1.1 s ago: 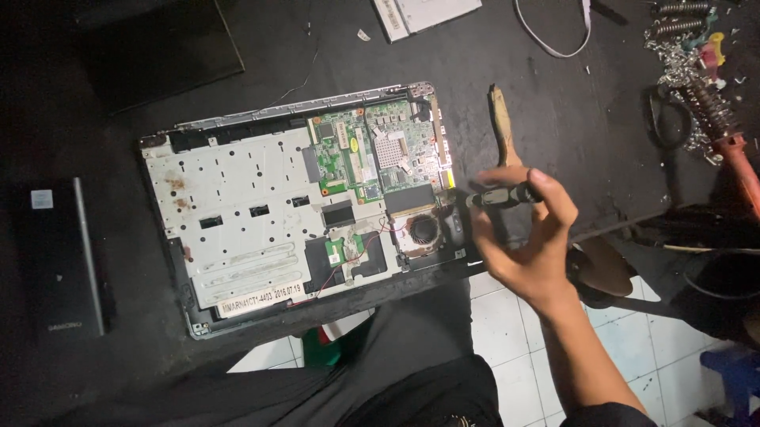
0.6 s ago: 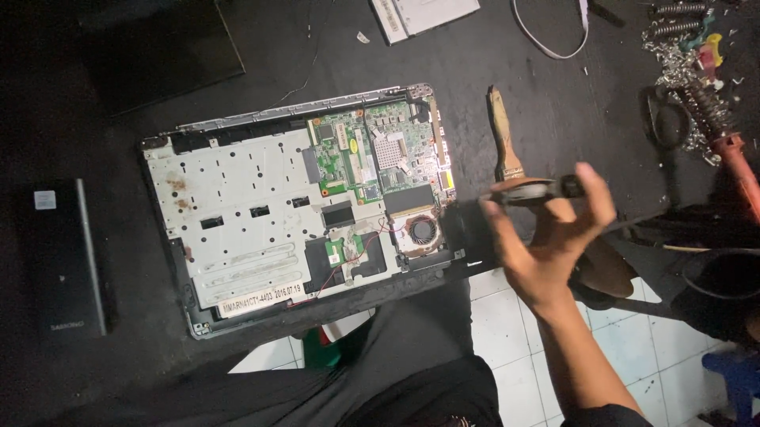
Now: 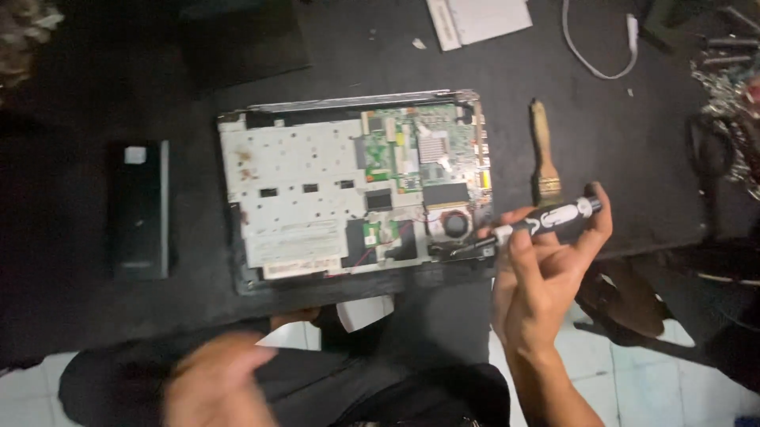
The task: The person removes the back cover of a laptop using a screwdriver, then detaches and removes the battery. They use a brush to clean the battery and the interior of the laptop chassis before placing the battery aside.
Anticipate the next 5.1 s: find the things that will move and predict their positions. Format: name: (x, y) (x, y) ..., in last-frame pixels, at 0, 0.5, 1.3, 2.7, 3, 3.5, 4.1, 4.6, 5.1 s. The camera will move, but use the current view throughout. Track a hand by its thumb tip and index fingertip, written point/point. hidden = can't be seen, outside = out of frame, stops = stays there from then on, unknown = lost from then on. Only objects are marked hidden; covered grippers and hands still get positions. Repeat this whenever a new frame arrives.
black and white screwdriver: (541, 222) (504, 253) (516, 233) (496, 237) (403, 250) (353, 251) (304, 284) (297, 286) (305, 285)
tiny metal screw: hidden (411, 294) (414, 277) (252, 49) (231, 57) hidden hidden hidden hidden
left hand: (251, 393)/(250, 363) (403, 289)/(406, 289) (400, 266)/(402, 254) (242, 60)/(250, 51) (170, 299)/(177, 285) outside stops
right hand: (519, 234)/(597, 190) (480, 265)/(560, 213) (488, 242)/(571, 206) (468, 240)/(553, 223) (383, 260)/(441, 229) (341, 259)/(374, 233) (322, 287)/(288, 287) (305, 295)/(277, 286) (308, 297)/(285, 285)

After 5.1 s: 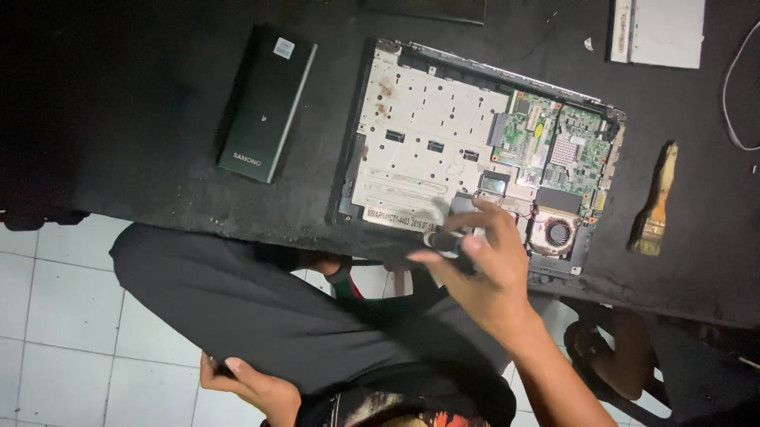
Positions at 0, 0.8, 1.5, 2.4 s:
black and white screwdriver: (446, 241) (456, 236) (521, 216) (627, 293)
left hand: (228, 362)/(212, 353) (226, 363)/(209, 357) (226, 363)/(210, 356) (515, 284)/(511, 294)
right hand: (419, 253)/(463, 234) (428, 251)/(482, 218) (486, 223)/(577, 202) (600, 301)/(693, 275)

